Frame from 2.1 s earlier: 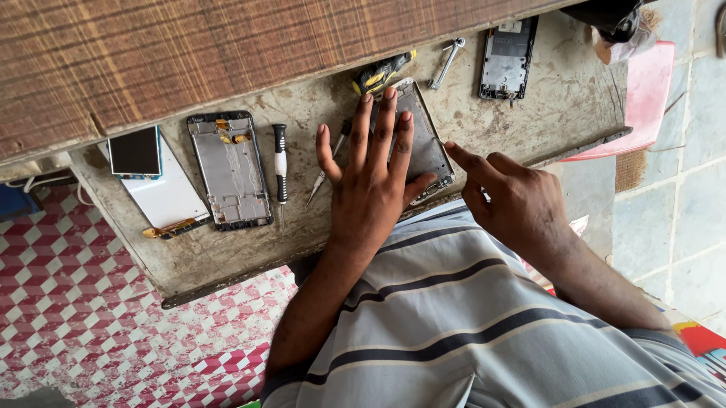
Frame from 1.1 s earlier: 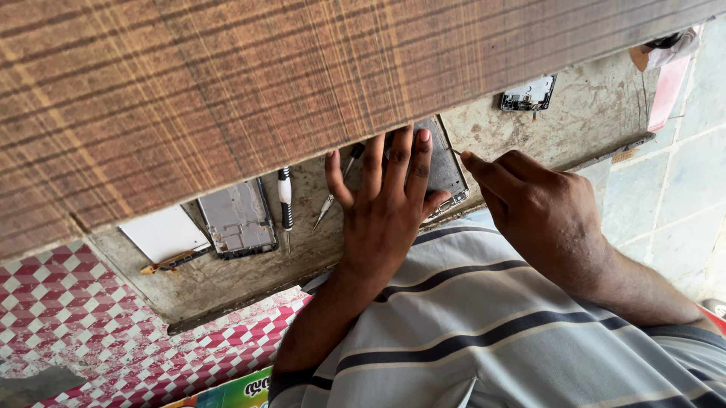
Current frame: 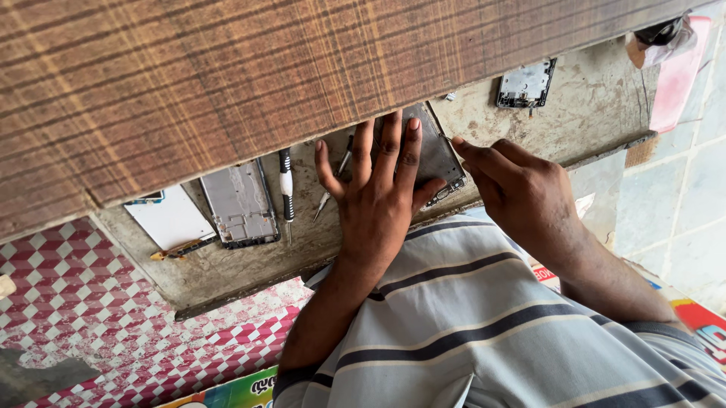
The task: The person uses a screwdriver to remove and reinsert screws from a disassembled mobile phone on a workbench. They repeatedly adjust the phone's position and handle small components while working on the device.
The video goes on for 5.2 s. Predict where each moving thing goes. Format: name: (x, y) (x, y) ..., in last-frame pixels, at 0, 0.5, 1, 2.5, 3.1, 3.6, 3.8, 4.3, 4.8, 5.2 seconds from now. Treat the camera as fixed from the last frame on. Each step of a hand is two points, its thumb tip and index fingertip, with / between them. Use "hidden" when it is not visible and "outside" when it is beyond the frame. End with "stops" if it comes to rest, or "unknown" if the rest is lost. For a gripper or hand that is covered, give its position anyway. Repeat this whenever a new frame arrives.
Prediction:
green and black screwdriver: (449, 139) hidden hidden (457, 151) (461, 137) (465, 124) (488, 133) (554, 166) (541, 143) (540, 137)
white-edged grey phone frame: (428, 153) (433, 152) (425, 149) (432, 157) (438, 150) (430, 150) (436, 151) (465, 157) (485, 135) (478, 131)
left hand: (446, 179)/(412, 119) (448, 180)/(415, 121) (439, 170)/(405, 113) (449, 184)/(410, 124) (451, 173)/(413, 116) (448, 172)/(410, 110) (451, 178)/(418, 124) (476, 145)/(476, 125) (474, 117)/(475, 110) (468, 115)/(467, 105)
right hand: (468, 164)/(454, 144) (473, 170)/(453, 148) (467, 161)/(444, 132) (478, 180)/(466, 159) (473, 163)/(457, 138) (487, 172)/(476, 140) (512, 165)/(481, 155) (526, 170)/(531, 154) (521, 157)/(527, 136) (519, 148)/(524, 127)

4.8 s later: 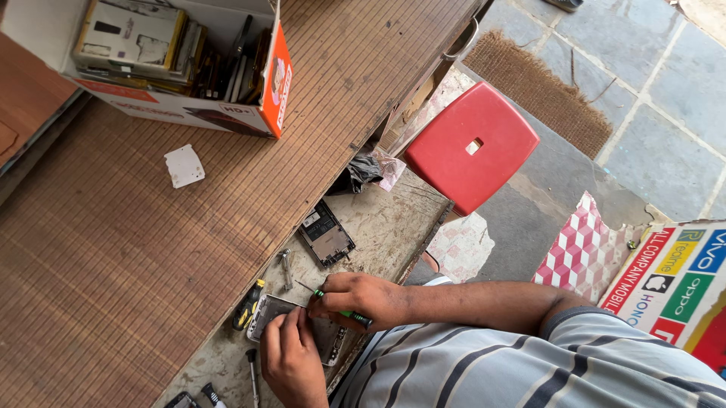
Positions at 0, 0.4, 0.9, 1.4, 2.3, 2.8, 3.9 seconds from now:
left hand: (301, 313)/(297, 310) (297, 314)/(289, 311) (295, 316)/(288, 310) (297, 315)/(289, 312) (288, 317)/(280, 317) (300, 320)/(294, 320) (278, 311)/(275, 313)
right hand: (335, 322)/(316, 317) (327, 320)/(307, 315) (326, 318)/(307, 313) (323, 317)/(311, 313) (341, 306)/(317, 310) (339, 306)/(314, 310) (343, 324)/(315, 323)

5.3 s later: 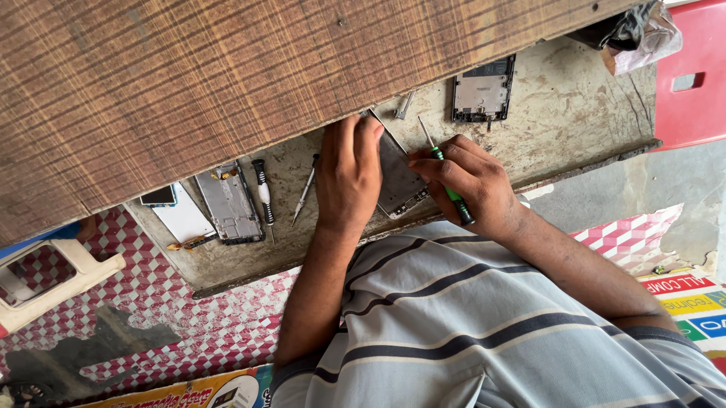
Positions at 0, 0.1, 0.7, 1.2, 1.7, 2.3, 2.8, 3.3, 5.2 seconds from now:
green and black screwdriver: (447, 181) (447, 182) (448, 182) (452, 180) (455, 177) (452, 177) (453, 169) (426, 155) (423, 149)
white-edged grey phone frame: (392, 168) (390, 169) (388, 166) (369, 160) stops
left hand: (382, 125)/(371, 121) (376, 124)/(368, 123) (359, 118)/(352, 115) (350, 141)/(348, 133) (341, 182)/(343, 167) (323, 209)/(320, 200) (244, 256)/(230, 241) (148, 305)/(128, 302) (171, 281)/(140, 290)
right hand: (437, 184)/(416, 166) (436, 182)/(417, 166) (436, 181)/(417, 166) (438, 177)/(419, 165) (439, 169)/(418, 163) (431, 163)/(419, 160) (423, 154)/(423, 148) (399, 140)/(401, 138) (400, 136)/(396, 135)

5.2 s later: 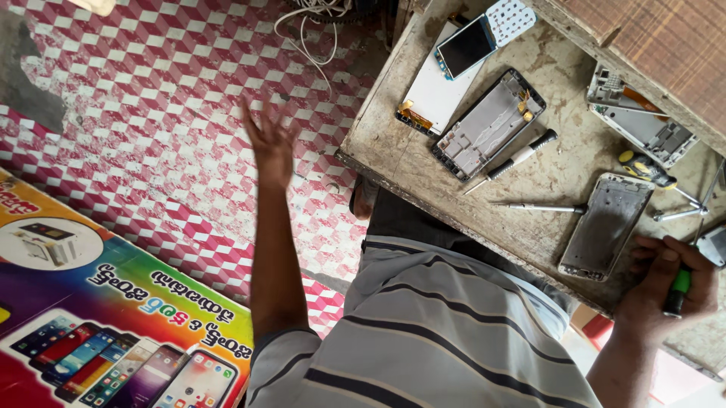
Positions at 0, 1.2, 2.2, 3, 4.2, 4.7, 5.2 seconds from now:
green and black screwdriver: (682, 280) (689, 313) (684, 303) (650, 270) (658, 270) (657, 276) (654, 283)
white-edged grey phone frame: (606, 227) (606, 227) (606, 227) (606, 227) (590, 254) (603, 260) (606, 260)
left hand: (296, 128)/(249, 98) (359, 180)/(347, 165) (595, 262)/(606, 245) (584, 254)/(586, 224) (579, 258)/(577, 221) (593, 253)/(585, 228) (599, 251)/(585, 228)
right hand: (670, 255)/(663, 250) (699, 293)/(671, 273) (663, 282)/(679, 278) (634, 259)/(657, 247) (626, 240)/(652, 242) (618, 241)/(645, 242) (619, 248)/(638, 248)

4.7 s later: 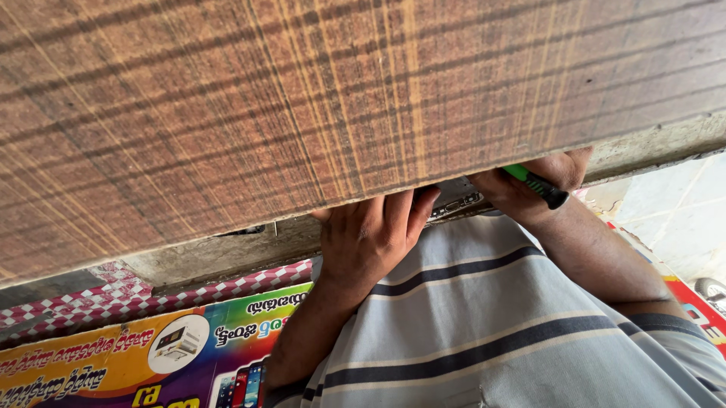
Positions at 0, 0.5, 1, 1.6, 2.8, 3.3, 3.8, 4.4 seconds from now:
green and black screwdriver: (521, 173) (529, 173) (533, 173) (526, 166) (525, 171) (519, 175) (530, 162) (558, 149)
white-edged grey phone frame: (453, 194) (452, 196) (453, 196) (449, 189) (450, 193) (452, 194) (451, 186) (473, 184)
left hand: (438, 194)/(409, 175) (438, 192)/(406, 179) (438, 192)/(404, 181) (434, 195)/(404, 168) (436, 194)/(405, 179) (438, 194)/(402, 185) (429, 184)/(404, 158) (398, 138)/(405, 124)
right hand: (462, 149)/(486, 138) (477, 145)/(490, 139) (480, 145)/(490, 141) (474, 142)/(486, 141) (473, 148)/(487, 141) (470, 156)/(484, 148) (484, 146)/(499, 140) (511, 130)/(522, 135)

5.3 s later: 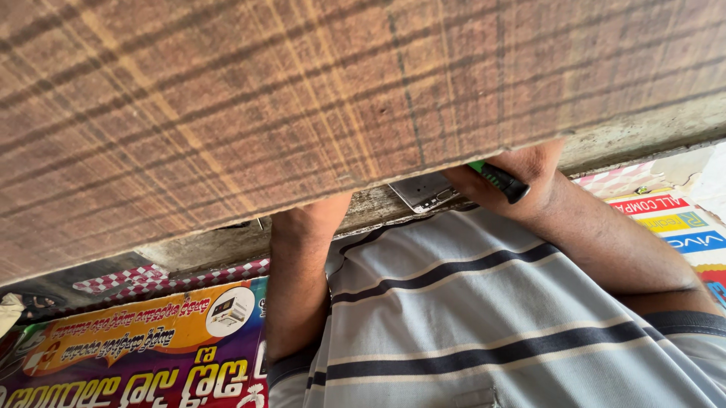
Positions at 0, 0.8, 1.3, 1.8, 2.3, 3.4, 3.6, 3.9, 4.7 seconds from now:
green and black screwdriver: (485, 171) (457, 181) (453, 193) (462, 179) (457, 185) (413, 200) (408, 198) (414, 191) (419, 189)
white-edged grey phone frame: (425, 189) (425, 189) (389, 197) (402, 188) (387, 195) (366, 202) (364, 199) (362, 192) (357, 199)
left hand: (355, 149)/(321, 123) (263, 190)/(228, 189) (351, 140)/(348, 114) (363, 118)/(348, 112) (324, 125)/(312, 128) (354, 149)/(321, 128) (353, 145)/(320, 129) (346, 150)/(318, 137) (347, 148)/(314, 139)
right hand: (446, 158)/(442, 139) (414, 147)/(408, 141) (405, 159)/(401, 151) (415, 150)/(412, 139) (411, 157)/(404, 146) (375, 171)/(361, 168) (373, 168)/(356, 165) (381, 166)/(364, 155) (382, 162)/(368, 153)

